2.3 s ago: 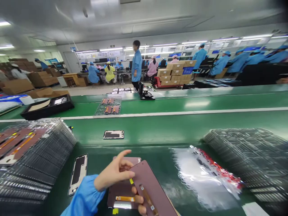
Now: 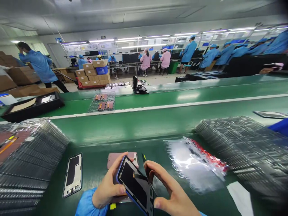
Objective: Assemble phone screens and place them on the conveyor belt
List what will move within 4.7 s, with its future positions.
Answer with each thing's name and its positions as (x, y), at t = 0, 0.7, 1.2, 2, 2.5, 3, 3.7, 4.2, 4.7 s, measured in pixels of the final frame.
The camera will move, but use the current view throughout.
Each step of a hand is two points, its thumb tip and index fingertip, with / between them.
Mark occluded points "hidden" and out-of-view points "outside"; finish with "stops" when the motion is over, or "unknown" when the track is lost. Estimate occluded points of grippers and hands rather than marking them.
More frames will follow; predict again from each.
phone screen with yellow tab: (147, 174) (144, 182) (142, 183) (140, 182) (140, 183) (139, 184) (137, 191) (138, 177) (134, 168)
blue phone frame: (136, 185) (133, 179) (131, 180) (131, 181) (132, 181) (132, 183) (131, 189) (135, 178) (133, 169)
left hand: (124, 190)/(128, 154) (137, 196)/(133, 156) (138, 200)/(134, 156) (138, 199)/(135, 157) (140, 200)/(134, 158) (139, 208)/(133, 161) outside/(134, 167) (129, 177)/(131, 155) (117, 146)/(130, 147)
right hand: (156, 205)/(147, 165) (140, 201)/(139, 169) (140, 203)/(139, 171) (140, 202)/(138, 171) (140, 204)/(138, 172) (140, 205)/(138, 173) (142, 214)/(137, 181) (136, 205)/(141, 166) (148, 179)/(138, 179)

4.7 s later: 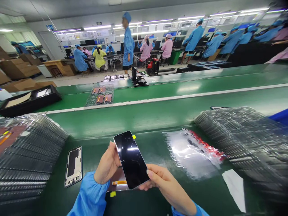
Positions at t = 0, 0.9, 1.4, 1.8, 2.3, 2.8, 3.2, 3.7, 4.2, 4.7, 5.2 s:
phone screen with yellow tab: (131, 160) (144, 147) (128, 167) (133, 185) (133, 186) (132, 184) (133, 182) (133, 176) (138, 174) (144, 181) (148, 185)
blue phone frame: (131, 161) (144, 149) (128, 168) (133, 185) (133, 187) (132, 184) (133, 182) (133, 176) (138, 175) (144, 181) (147, 185)
white wiping cloth: (235, 188) (235, 188) (235, 188) (235, 188) (235, 188) (235, 188) (235, 188) (235, 188) (232, 178) (168, 163) (163, 155)
left hand: (114, 140)/(128, 140) (139, 171)/(134, 181) (115, 145)/(121, 139) (130, 157)/(137, 155) (134, 161)/(139, 155) (130, 156)/(137, 155) (132, 155)/(139, 157) (132, 152)/(133, 151) (138, 150)/(140, 150) (142, 154)/(145, 153) (145, 159)/(151, 157)
right hand: (146, 170)/(136, 170) (155, 167)/(146, 161) (143, 185)/(135, 186) (154, 155)/(147, 164) (147, 157)/(151, 170) (153, 154)/(146, 165) (154, 152)/(146, 164) (183, 151)/(182, 162) (244, 167)/(232, 173) (164, 160)/(162, 157) (159, 152)/(156, 156)

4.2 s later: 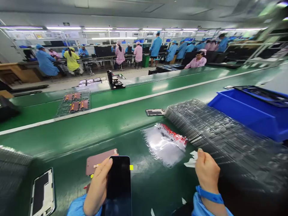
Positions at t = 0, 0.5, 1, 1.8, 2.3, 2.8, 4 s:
phone screen with yellow tab: (118, 185) (119, 196) (125, 197) (121, 195) (49, 177) outside outside
blue phone frame: (118, 185) (120, 196) (125, 197) (121, 195) (49, 176) outside outside
white wiping cloth: (192, 160) (140, 165) (137, 158) (140, 157) (194, 152) hidden (185, 160)
phone screen with yellow tab: (88, 201) (88, 201) (88, 201) (88, 201) (88, 201) (88, 201) (105, 164)
left hand: (115, 159)/(119, 157) (119, 162)/(124, 159) (123, 166)/(129, 161) (120, 163)/(126, 158) unknown
right hand: (198, 148)/(193, 154) (140, 161)/(138, 159) (135, 154)/(134, 159) (145, 151)/(145, 164) (196, 148)/(197, 156) unknown

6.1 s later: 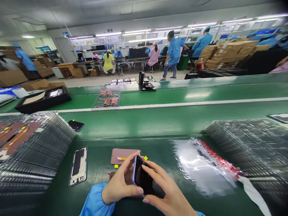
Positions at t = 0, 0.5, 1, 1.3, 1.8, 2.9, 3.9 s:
phone screen with yellow tab: (146, 178) (145, 178) (146, 179) (146, 179) (146, 179) (148, 178) (147, 159)
blue phone frame: (137, 175) (137, 175) (137, 176) (137, 176) (139, 177) (146, 176) (148, 160)
left hand: (142, 195)/(140, 154) (143, 194)/(140, 154) (144, 194)/(141, 155) (144, 195)/(140, 156) (144, 198)/(140, 156) (143, 192)/(141, 153) (130, 154)/(144, 156)
right hand: (144, 198)/(143, 167) (143, 198)/(142, 167) (143, 200)/(142, 168) (143, 202)/(141, 169) (144, 204)/(143, 170) (142, 202)/(144, 166) (160, 172)/(150, 171)

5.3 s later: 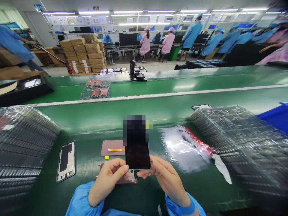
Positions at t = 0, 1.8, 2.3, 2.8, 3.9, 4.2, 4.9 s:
phone screen with yellow tab: (137, 146) (68, 127) stops
blue phone frame: (137, 147) (68, 127) stops
phone screen with yellow tab: hidden hidden (113, 165) (129, 159) (133, 163) (130, 156) (133, 150)
clear protective film: hidden hidden (113, 165) (129, 159) (130, 164) (139, 171) (177, 142)

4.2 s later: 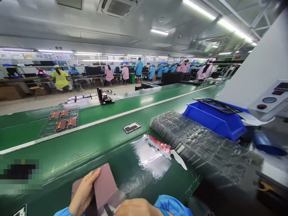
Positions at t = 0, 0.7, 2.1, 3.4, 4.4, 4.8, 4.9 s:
phone screen with yellow tab: (106, 191) (108, 180) (134, 160) (113, 195) (113, 198) stops
blue phone frame: (132, 127) (132, 127) (100, 137) (87, 195) (86, 196) (87, 194) (87, 193)
clear protective film: (113, 203) (149, 155) hidden hidden hidden hidden hidden
left hand: (105, 170)/(105, 172) (101, 162)/(101, 162) (96, 135)/(88, 130) outside/(105, 174) outside/(105, 174) outside/(104, 176) outside/(104, 177)
right hand: outside (147, 135)/(147, 134) (137, 150)/(125, 150) outside/(110, 188) outside/(108, 190) outside/(106, 191) outside/(106, 192)

